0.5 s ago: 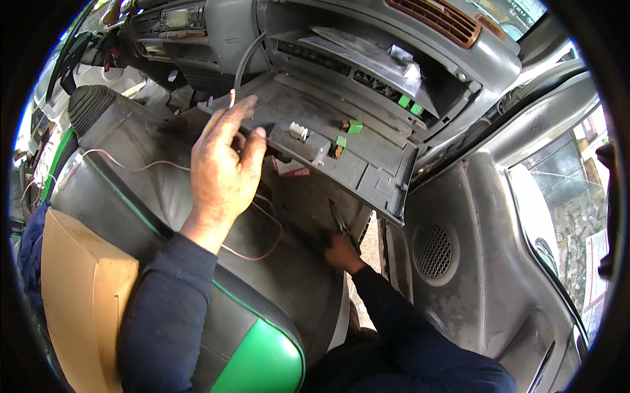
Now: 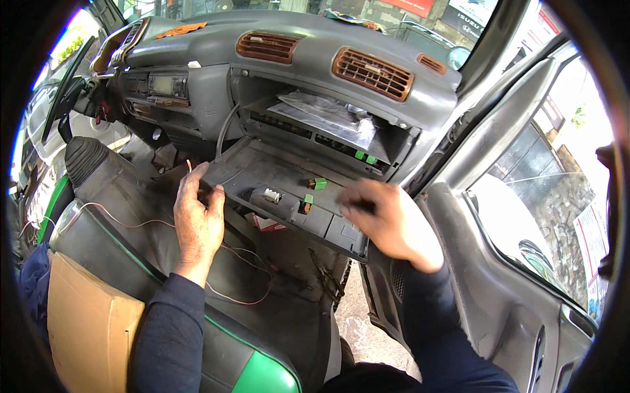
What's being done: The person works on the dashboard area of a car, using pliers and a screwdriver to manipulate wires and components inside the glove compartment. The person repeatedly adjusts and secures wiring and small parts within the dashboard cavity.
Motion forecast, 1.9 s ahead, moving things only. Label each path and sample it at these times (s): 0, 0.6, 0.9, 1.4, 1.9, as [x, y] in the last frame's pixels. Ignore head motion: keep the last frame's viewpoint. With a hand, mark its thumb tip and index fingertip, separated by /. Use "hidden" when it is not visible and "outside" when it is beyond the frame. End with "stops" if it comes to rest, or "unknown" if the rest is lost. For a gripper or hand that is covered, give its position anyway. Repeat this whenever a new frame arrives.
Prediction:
green relay: [318, 184] [351, 179] [365, 165] [359, 163] [357, 169]
cigarette: [189, 167] [209, 154] [280, 132] hidden hidden
left hand: [218, 189]/[207, 165] [233, 181]/[222, 158] [289, 167]/[282, 163] [314, 163]/[315, 157] [335, 167]/[337, 157]
right hand: [348, 211]/[344, 199] [351, 186]/[357, 175] [364, 169]/[368, 161] [359, 168]/[359, 161] [360, 173]/[359, 168]

